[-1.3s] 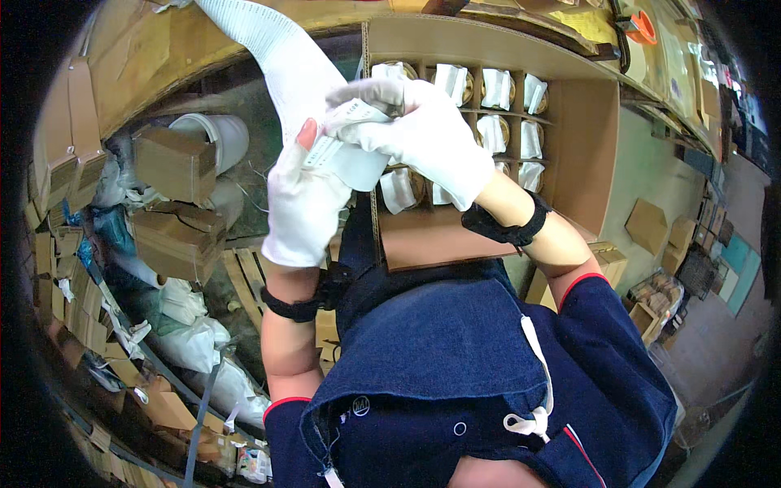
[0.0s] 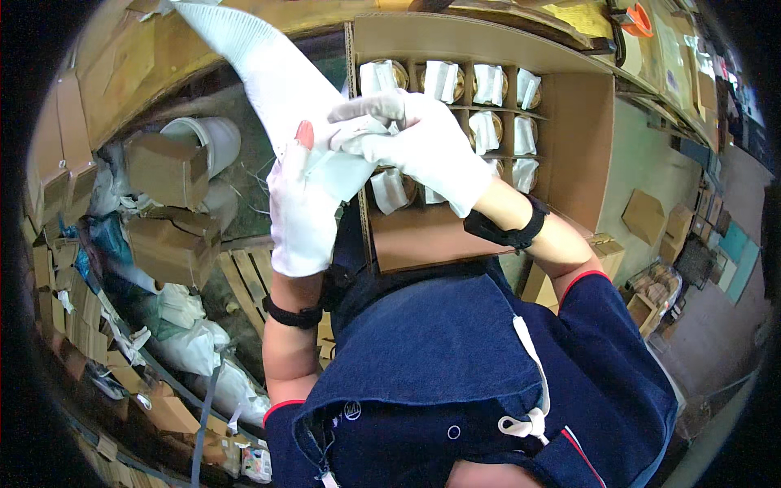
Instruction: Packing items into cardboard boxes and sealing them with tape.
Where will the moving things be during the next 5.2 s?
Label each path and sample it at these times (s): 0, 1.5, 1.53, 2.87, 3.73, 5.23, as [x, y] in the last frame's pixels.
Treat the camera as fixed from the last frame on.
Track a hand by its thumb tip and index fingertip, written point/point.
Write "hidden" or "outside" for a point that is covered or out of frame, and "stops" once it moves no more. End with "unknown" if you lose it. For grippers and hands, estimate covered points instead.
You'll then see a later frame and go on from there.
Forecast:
white label strip with roll: [278, 76] [283, 53] [284, 52] [241, 51] [260, 41] [230, 86]
white label backing paper: [345, 174] [337, 159] [333, 163] [300, 124] [311, 137] [298, 134]
left hand: [315, 143]/[315, 115] [295, 122]/[333, 103] [296, 120]/[329, 100] [245, 121]/[260, 96] [262, 125]/[271, 99] [242, 136]/[261, 102]
right hand: [354, 152]/[337, 111] [363, 132]/[348, 80] [350, 140]/[333, 82] [520, 122]/[524, 115] [539, 126]/[537, 126] [397, 165]/[399, 159]

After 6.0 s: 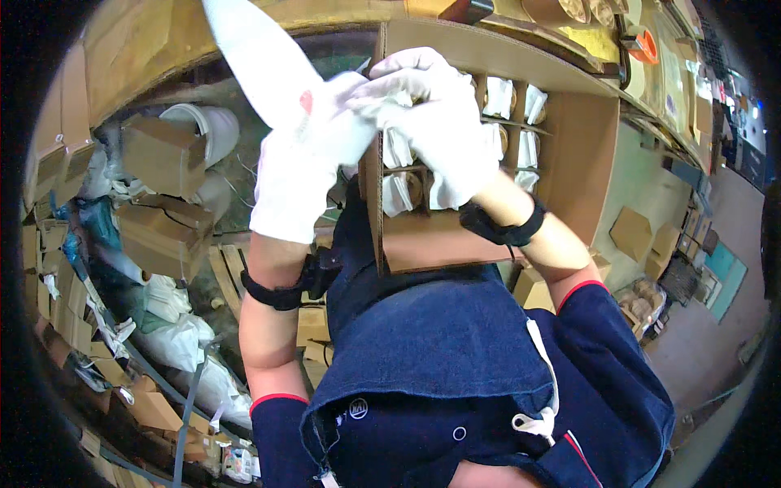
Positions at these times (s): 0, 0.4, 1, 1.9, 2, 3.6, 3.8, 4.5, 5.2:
white label strip with roll: [266, 63] [243, 63] [259, 61] [227, 50] [231, 41] [284, 49] [236, 54] [236, 55] [225, 52]
white label backing paper: [348, 132] [314, 115] [322, 123] [313, 102] [314, 99] [339, 141] [320, 96] [305, 128] [279, 134]
small white label: hidden hidden hidden [429, 149] [455, 166] hidden hidden hidden hidden
small white label: hidden hidden hidden hidden hidden [313, 109] [367, 105] hidden hidden
left hand: [302, 100]/[324, 93] [268, 113]/[280, 96] [260, 113]/[287, 88] [255, 82]/[287, 65] [249, 80]/[279, 59] [288, 88]/[334, 76] [261, 90]/[295, 77] [235, 113]/[261, 94] [207, 126]/[218, 110]
right hand: [368, 108]/[372, 95] [453, 185]/[457, 177] [411, 191]/[407, 189] [446, 130]/[454, 130] [460, 141]/[469, 142] [338, 108]/[330, 85] [410, 90]/[404, 83] [526, 182]/[534, 178] [527, 174]/[530, 183]

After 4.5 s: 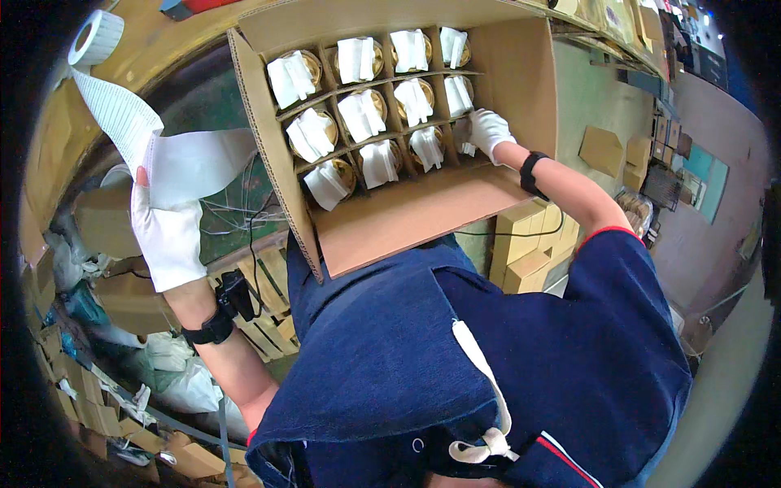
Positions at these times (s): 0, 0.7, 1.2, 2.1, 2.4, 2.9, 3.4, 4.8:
white label strip with roll: [126, 120] [119, 117] [131, 94] [112, 128] [91, 175] stops
white label backing paper: [205, 162] [194, 173] [177, 185] [139, 219] [123, 354] [272, 340] [463, 406] [409, 371]
left hand: [138, 178]/[154, 149] [124, 197]/[130, 175] [147, 167]/[159, 134] [96, 192]/[95, 183] [224, 217]/[166, 182] [275, 352]/[245, 343] [454, 434]/[458, 433] [418, 334]/[410, 335]
right hand: [470, 130]/[478, 124] [469, 122]/[475, 130] [164, 177]/[183, 163] [171, 139]/[168, 129] [203, 125]/[198, 123] [363, 355]/[323, 327] [423, 321]/[383, 338] [420, 340]/[420, 333]

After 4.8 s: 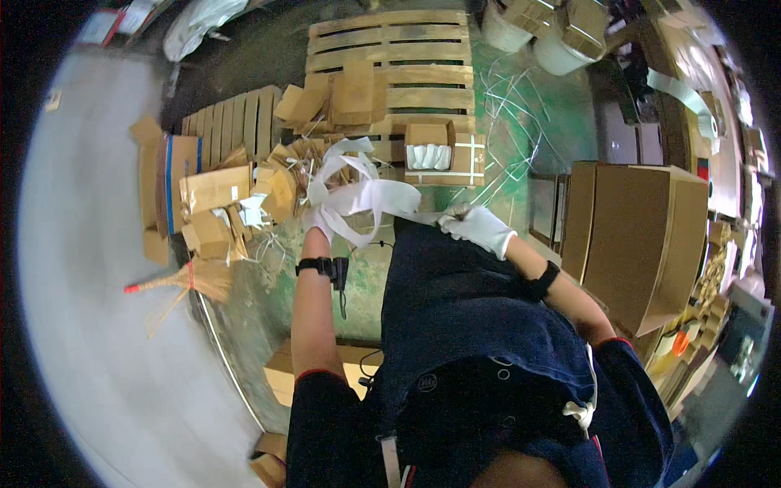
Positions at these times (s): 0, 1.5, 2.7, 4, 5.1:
white label backing paper: [356, 195] [495, 81] hidden hidden hidden
bunch of small plastic hardware bags: hidden hidden [711, 112] [735, 166] [673, 214]
left hand: [336, 234]/[332, 223] [505, 171]/[507, 176] [709, 104]/[711, 100] [738, 164]/[736, 165] [681, 217]/[678, 220]
right hand: [445, 224]/[444, 226] [584, 228]/[579, 223] [635, 282]/[637, 281] [686, 257]/[678, 243] [694, 235]/[690, 235]

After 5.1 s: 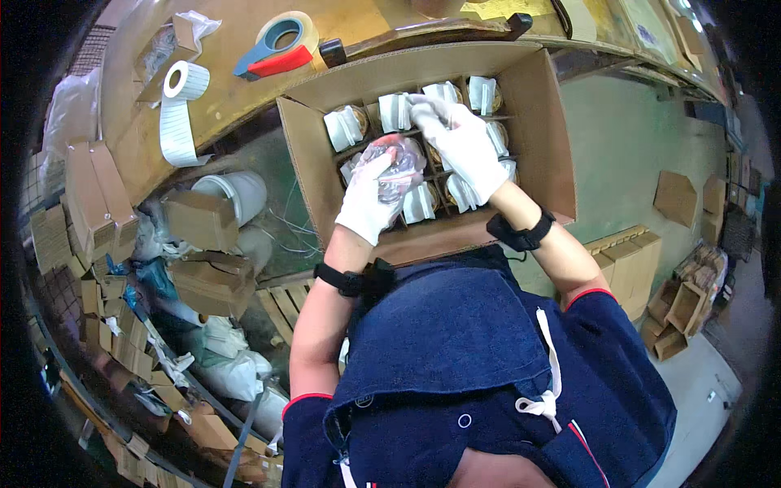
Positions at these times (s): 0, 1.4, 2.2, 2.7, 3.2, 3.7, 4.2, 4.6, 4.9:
bunch of small plastic hardware bags: [393, 168] [408, 190] [382, 192] [362, 216] [369, 215] [369, 209] [374, 209] [373, 205] [378, 204]
small plastic bag with metal ring: [423, 107] [482, 92] stops
small plastic bag with metal ring: hidden hidden hidden [361, 141] [333, 127] stops
small plastic bag with metal ring: hidden hidden hidden hidden hidden hidden hidden [380, 174] [392, 161]
left hand: [392, 154]/[396, 143] [417, 174]/[422, 167] [385, 178]/[392, 170] [358, 194]/[358, 182] [359, 184]/[371, 176] [359, 187]/[360, 185] [371, 194]/[368, 179] [367, 192]/[363, 187] [370, 191]/[367, 173]
right hand: [415, 122]/[414, 100] [436, 109]/[450, 112] [407, 111]/[413, 113] [356, 142]/[363, 145] [356, 188]/[356, 174] [370, 170]/[365, 173] [388, 163]/[361, 152] [382, 168]/[370, 162] [393, 151]/[393, 151]

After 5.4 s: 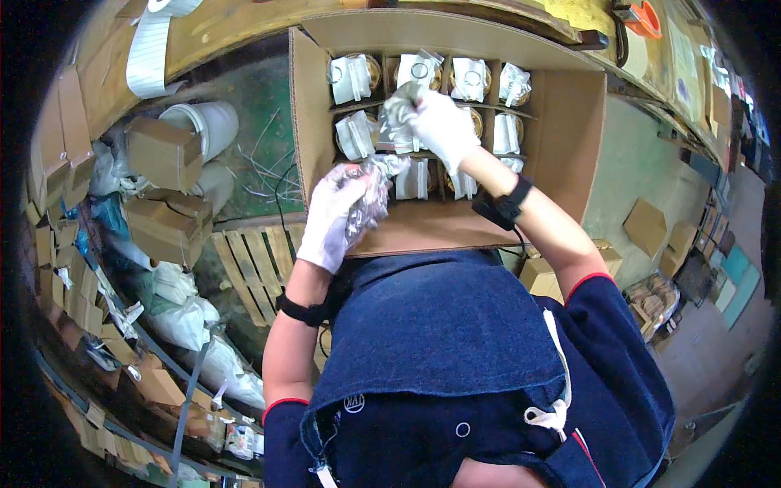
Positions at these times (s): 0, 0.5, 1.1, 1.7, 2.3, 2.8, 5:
bunch of small plastic hardware bags: [369, 195] [373, 205] [393, 224] [401, 215] [391, 216] [397, 204] [318, 211]
small plastic bag with metal ring: [398, 116] [411, 126] stops
small plastic bag with metal ring: hidden [403, 161] [448, 148] [473, 129] stops
small plastic bag with metal ring: hidden hidden hidden [445, 155] [513, 135] hidden hidden
small plastic bag with metal ring: hidden hidden hidden hidden [450, 175] [483, 181] [483, 181]
left hand: [366, 177]/[368, 170] [377, 185]/[378, 177] [407, 213]/[409, 196] [409, 199]/[408, 201] [402, 204]/[407, 194] [411, 175]/[414, 181] [330, 181]/[332, 177]
right hand: [400, 109]/[401, 105] [407, 167]/[404, 166] [447, 156]/[447, 153] [454, 167]/[446, 164] [458, 184]/[464, 179] [456, 163]/[461, 147] [475, 119]/[468, 114]

